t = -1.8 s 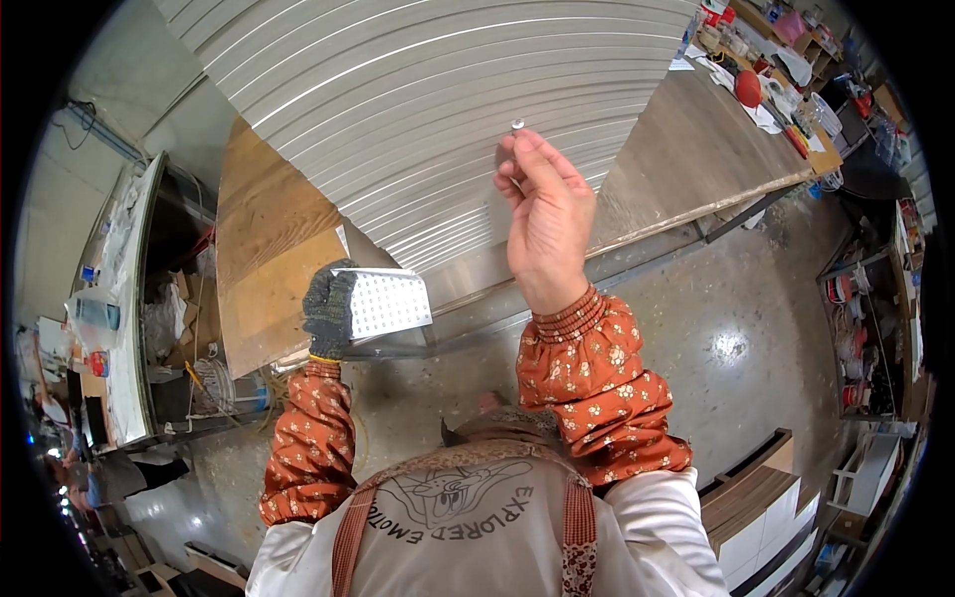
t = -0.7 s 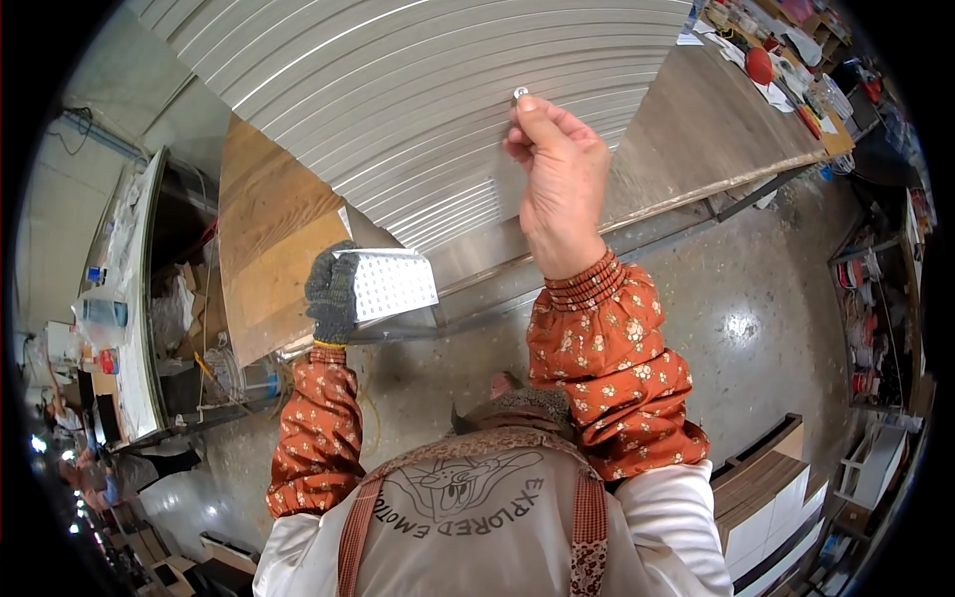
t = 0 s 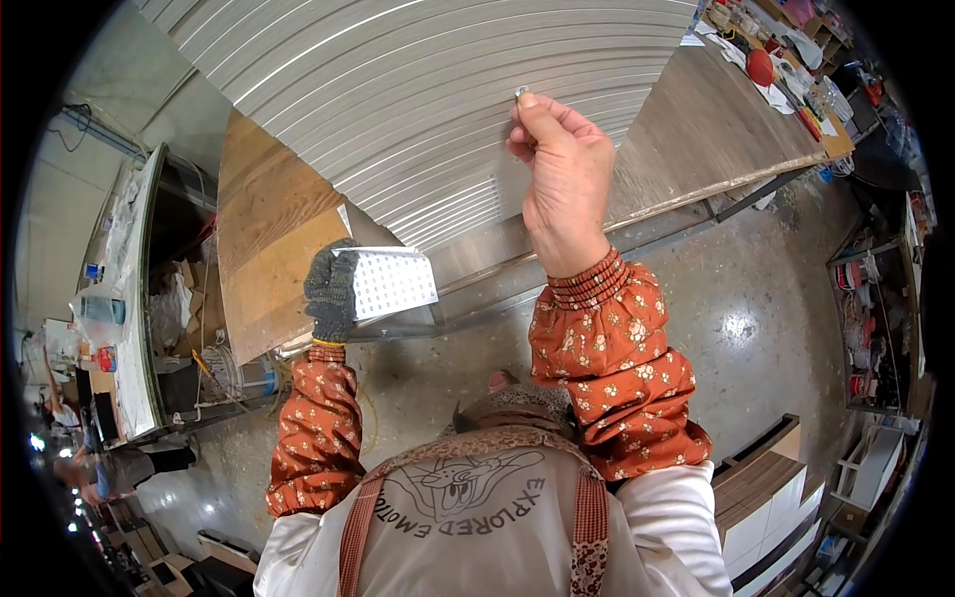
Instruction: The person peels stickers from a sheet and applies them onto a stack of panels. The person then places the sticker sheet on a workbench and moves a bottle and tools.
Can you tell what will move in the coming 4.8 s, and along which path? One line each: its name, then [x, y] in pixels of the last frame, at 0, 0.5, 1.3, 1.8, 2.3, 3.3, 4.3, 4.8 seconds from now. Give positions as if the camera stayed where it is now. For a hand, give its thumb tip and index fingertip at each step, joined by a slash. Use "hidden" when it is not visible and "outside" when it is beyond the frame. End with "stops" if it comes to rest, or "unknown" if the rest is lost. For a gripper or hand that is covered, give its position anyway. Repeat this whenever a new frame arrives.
white sticker sheet: [391, 282] [391, 280] [391, 282] [392, 281] [391, 282] [392, 281] [425, 289] [556, 304]
left hand: [347, 258]/[349, 248] [347, 256]/[349, 247] [348, 259]/[349, 250] [348, 257]/[350, 248] [346, 257]/[347, 248] [348, 257]/[348, 247] [378, 281]/[377, 271] [521, 268]/[513, 248]
right hand: [526, 92]/[520, 101] [547, 98]/[554, 115] [528, 108]/[527, 102] [527, 100]/[520, 101] [527, 98]/[519, 101] [526, 95]/[521, 102] [527, 89]/[556, 122] [538, 246]/[532, 236]

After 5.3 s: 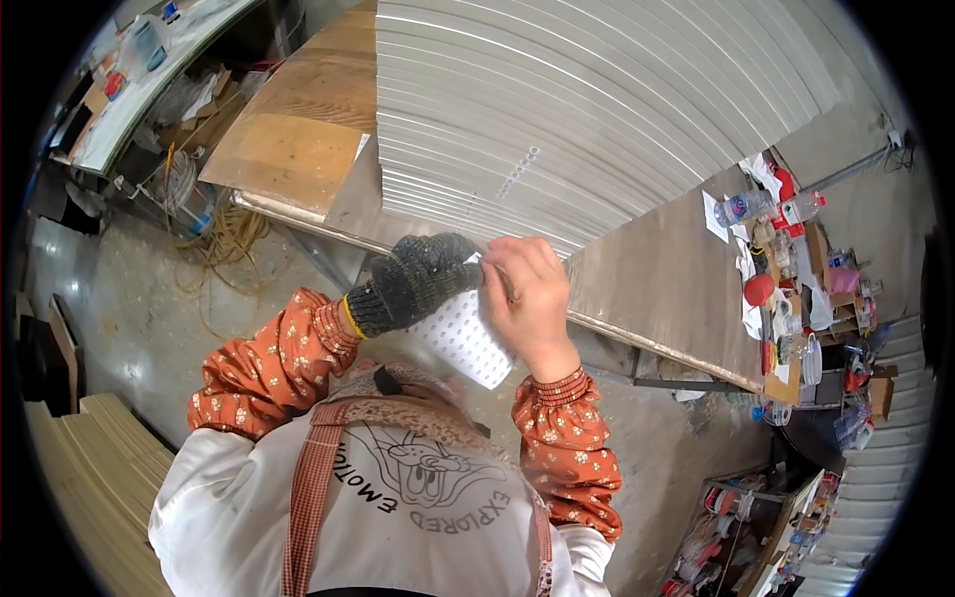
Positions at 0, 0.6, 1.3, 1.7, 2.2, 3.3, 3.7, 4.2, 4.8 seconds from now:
white sticker sheet: [467, 330] [445, 301] [392, 247] [397, 245] [396, 244] [392, 244] [423, 322] [609, 456] [679, 413]
left hand: [462, 282]/[474, 263] [439, 265]/[449, 250] [376, 212]/[380, 205] [372, 214]/[381, 206] [375, 211]/[379, 204] [374, 212]/[379, 206] [409, 280]/[417, 275] [626, 433]/[639, 420] [696, 394]/[706, 389]
right hand: [490, 263]/[494, 260] [568, 201]/[571, 197] [573, 173]/[573, 161] [571, 167]/[572, 155] [571, 165]/[573, 152] [569, 164]/[593, 210] [509, 355]/[510, 355] [635, 466]/[661, 459] [705, 411]/[712, 403]

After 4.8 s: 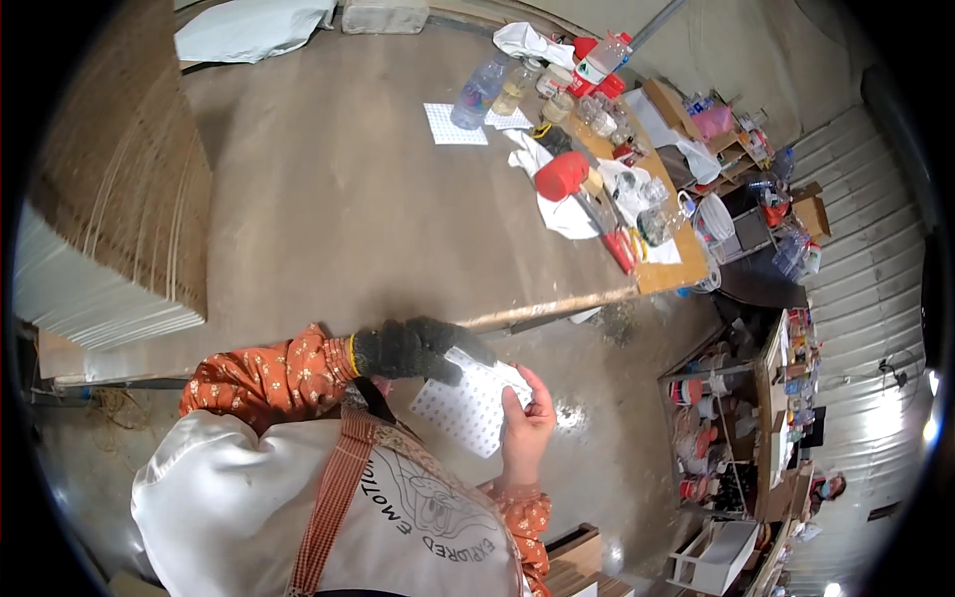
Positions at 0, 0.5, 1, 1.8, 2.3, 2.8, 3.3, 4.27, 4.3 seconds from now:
white sticker sheet: [469, 401] [498, 217] [481, 148] [467, 81] [476, 81] [486, 102] [498, 95] stops
white sticker sheet: [454, 124] [454, 124] [454, 124] [454, 124] [454, 124] [454, 124] [456, 134] [458, 164] [458, 167]
clear plastic bottle with blue and purple label: [479, 94] [479, 94] [479, 94] [480, 92] [493, 104] [563, 84] [524, 120] [526, 98] [526, 98]
left hand: [458, 380]/[484, 360] [458, 238]/[470, 231] [428, 189]/[426, 173] [412, 115]/[403, 98] [455, 101]/[453, 92] [469, 125]/[475, 108] [470, 128]/[465, 101] [456, 152]/[450, 138] [455, 154]/[450, 139]
right hand: [506, 386]/[521, 366] [506, 242]/[511, 217] [542, 81]/[547, 66] [487, 70]/[486, 62] [518, 88]/[515, 78] [591, 58]/[591, 49] [539, 94]/[539, 85] [473, 186]/[477, 170] [472, 187]/[475, 172]

